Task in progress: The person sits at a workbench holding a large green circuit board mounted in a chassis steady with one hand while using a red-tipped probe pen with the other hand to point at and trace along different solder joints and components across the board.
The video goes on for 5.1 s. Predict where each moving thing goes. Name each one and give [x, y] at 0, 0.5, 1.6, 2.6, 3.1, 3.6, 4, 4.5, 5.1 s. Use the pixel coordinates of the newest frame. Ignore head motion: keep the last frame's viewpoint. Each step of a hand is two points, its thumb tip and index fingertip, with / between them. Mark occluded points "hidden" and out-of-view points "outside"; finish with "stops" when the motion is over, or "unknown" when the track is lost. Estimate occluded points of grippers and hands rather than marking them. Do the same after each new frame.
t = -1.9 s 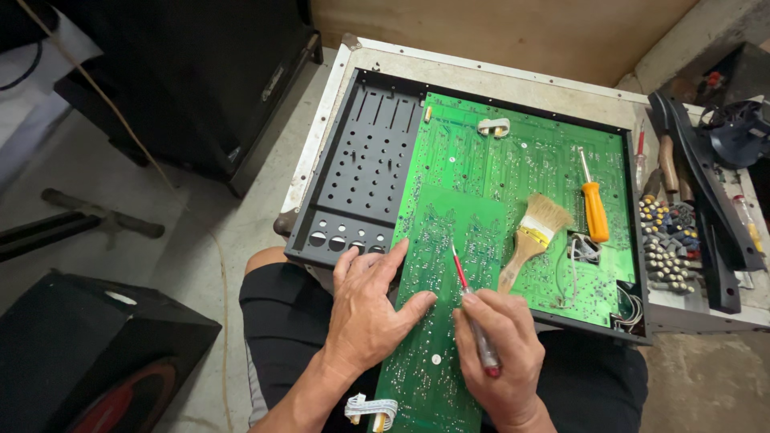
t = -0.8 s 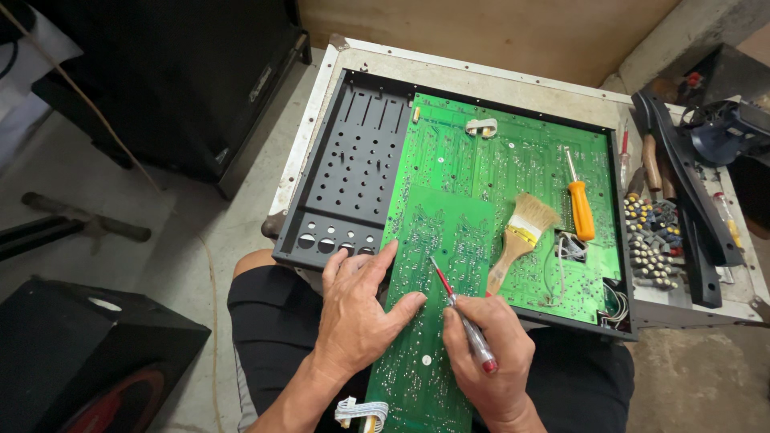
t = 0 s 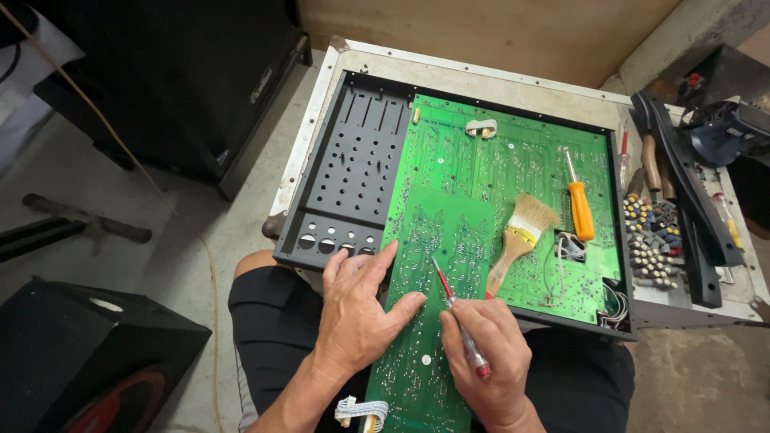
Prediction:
red-tipped clear probe pen (tester screwdriver): [461, 320] [470, 322] [500, 286] [460, 321] [459, 323] [454, 320] [455, 322] [468, 317] [460, 321]
right hand: [445, 316]/[458, 304] [459, 313]/[469, 308] [496, 288]/[496, 277] [449, 325]/[449, 306] [447, 333]/[446, 312] [444, 333]/[441, 312] [445, 333]/[442, 314] [455, 323]/[458, 308] [450, 334]/[447, 314]

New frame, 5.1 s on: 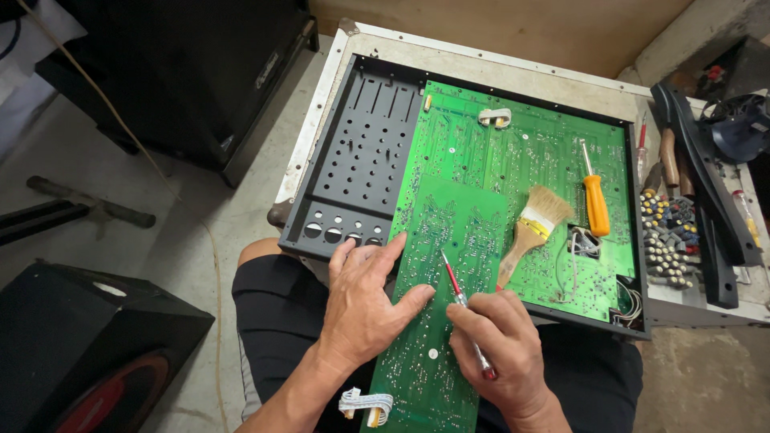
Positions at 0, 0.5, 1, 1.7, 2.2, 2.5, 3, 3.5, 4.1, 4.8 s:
red-tipped clear probe pen (tester screwdriver): [467, 315] [476, 308] [502, 310] [493, 304] [498, 313] [488, 313] [478, 311] [480, 302] [462, 316] [472, 311]
right hand: [455, 327]/[453, 307] [465, 314]/[465, 297] [491, 311]/[497, 288] [475, 295]/[486, 277] [474, 300]/[487, 285] [467, 299]/[476, 285] [461, 301]/[463, 284] [462, 294]/[459, 277] [445, 304]/[445, 284] [453, 295]/[453, 280]

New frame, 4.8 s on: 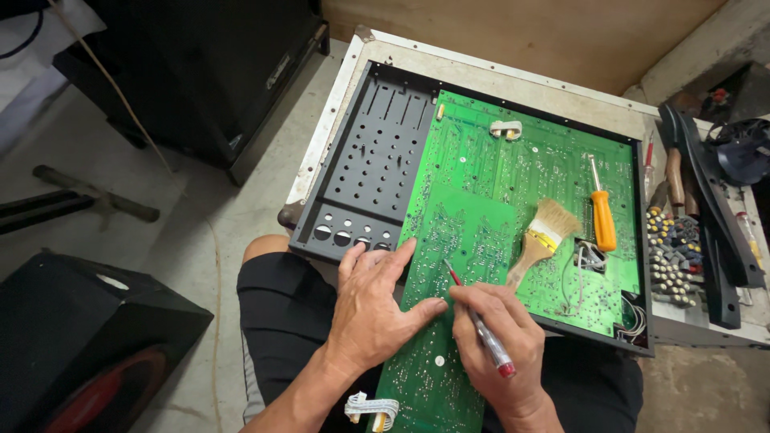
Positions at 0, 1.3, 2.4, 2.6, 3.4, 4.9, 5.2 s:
red-tipped clear probe pen (tester screwdriver): [476, 320] [489, 294] [507, 298] [508, 297] [489, 219] [531, 276] [524, 273]
right hand: [458, 303]/[459, 289] [465, 284]/[460, 272] [480, 288]/[484, 272] [481, 286]/[484, 272] [469, 237]/[470, 239] [514, 262]/[512, 263] [509, 260]/[507, 262]

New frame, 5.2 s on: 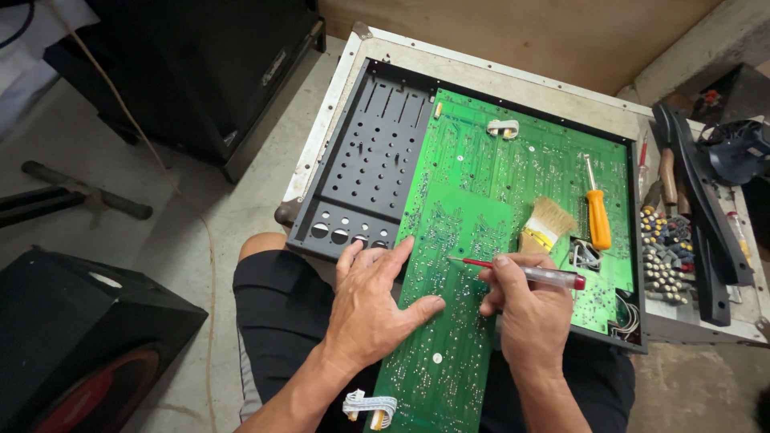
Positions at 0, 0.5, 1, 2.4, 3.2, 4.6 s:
red-tipped clear probe pen (tester screwdriver): [520, 271] [519, 268] [483, 312] [482, 313] [490, 293] [460, 320]
right hand: [505, 258]/[502, 261] [514, 259]/[506, 256] [463, 296]/[473, 287] [461, 292]/[475, 284] [469, 285]/[482, 268] [438, 300]/[447, 286]

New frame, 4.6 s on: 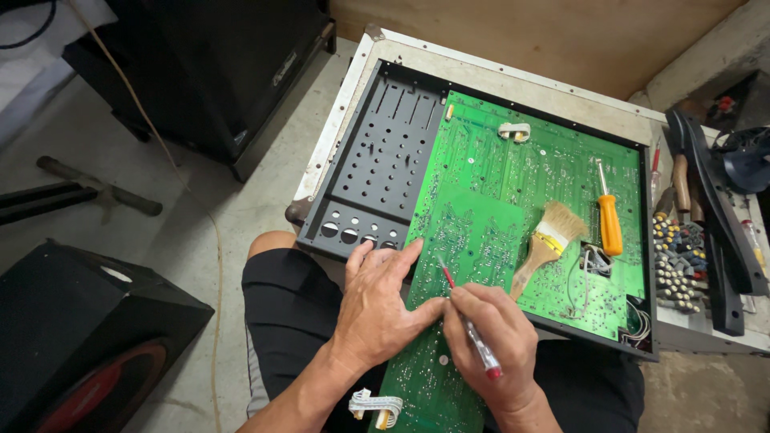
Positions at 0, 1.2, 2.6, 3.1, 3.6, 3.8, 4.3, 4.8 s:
red-tipped clear probe pen (tester screwdriver): [468, 322] [495, 303] [483, 305] [451, 315] [464, 309] [501, 291] [479, 306] [471, 306]
right hand: [446, 302]/[455, 288] [465, 287]/[477, 277] [459, 281]/[469, 274] [434, 299]/[440, 279] [440, 289]/[451, 278] [473, 273]/[484, 262] [455, 286]/[466, 279] [448, 284]/[459, 279]

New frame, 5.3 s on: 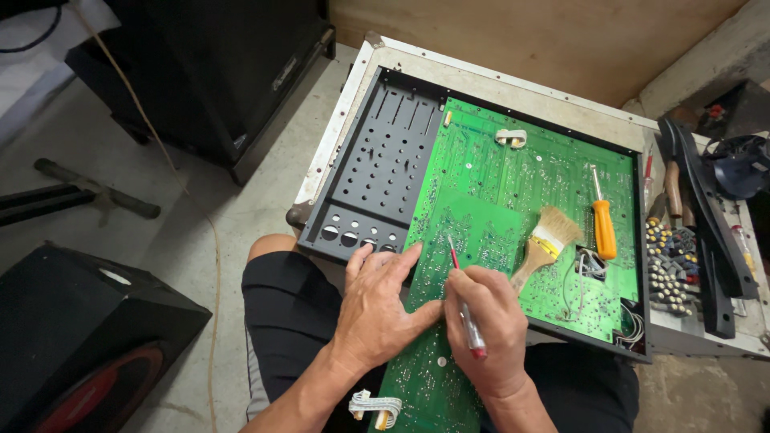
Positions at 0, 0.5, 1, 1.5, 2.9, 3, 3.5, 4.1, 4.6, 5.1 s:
red-tipped clear probe pen (tester screwdriver): [464, 303] [470, 310] [468, 309] [475, 306] [511, 241] [510, 240] [515, 246] [507, 244] stops
right hand: [450, 286]/[457, 274] [450, 291]/[460, 281] [449, 290]/[457, 281] [456, 289]/[464, 280] [479, 240]/[483, 239] [478, 240]/[482, 241] [481, 242]/[484, 244] [476, 240]/[477, 243] stops

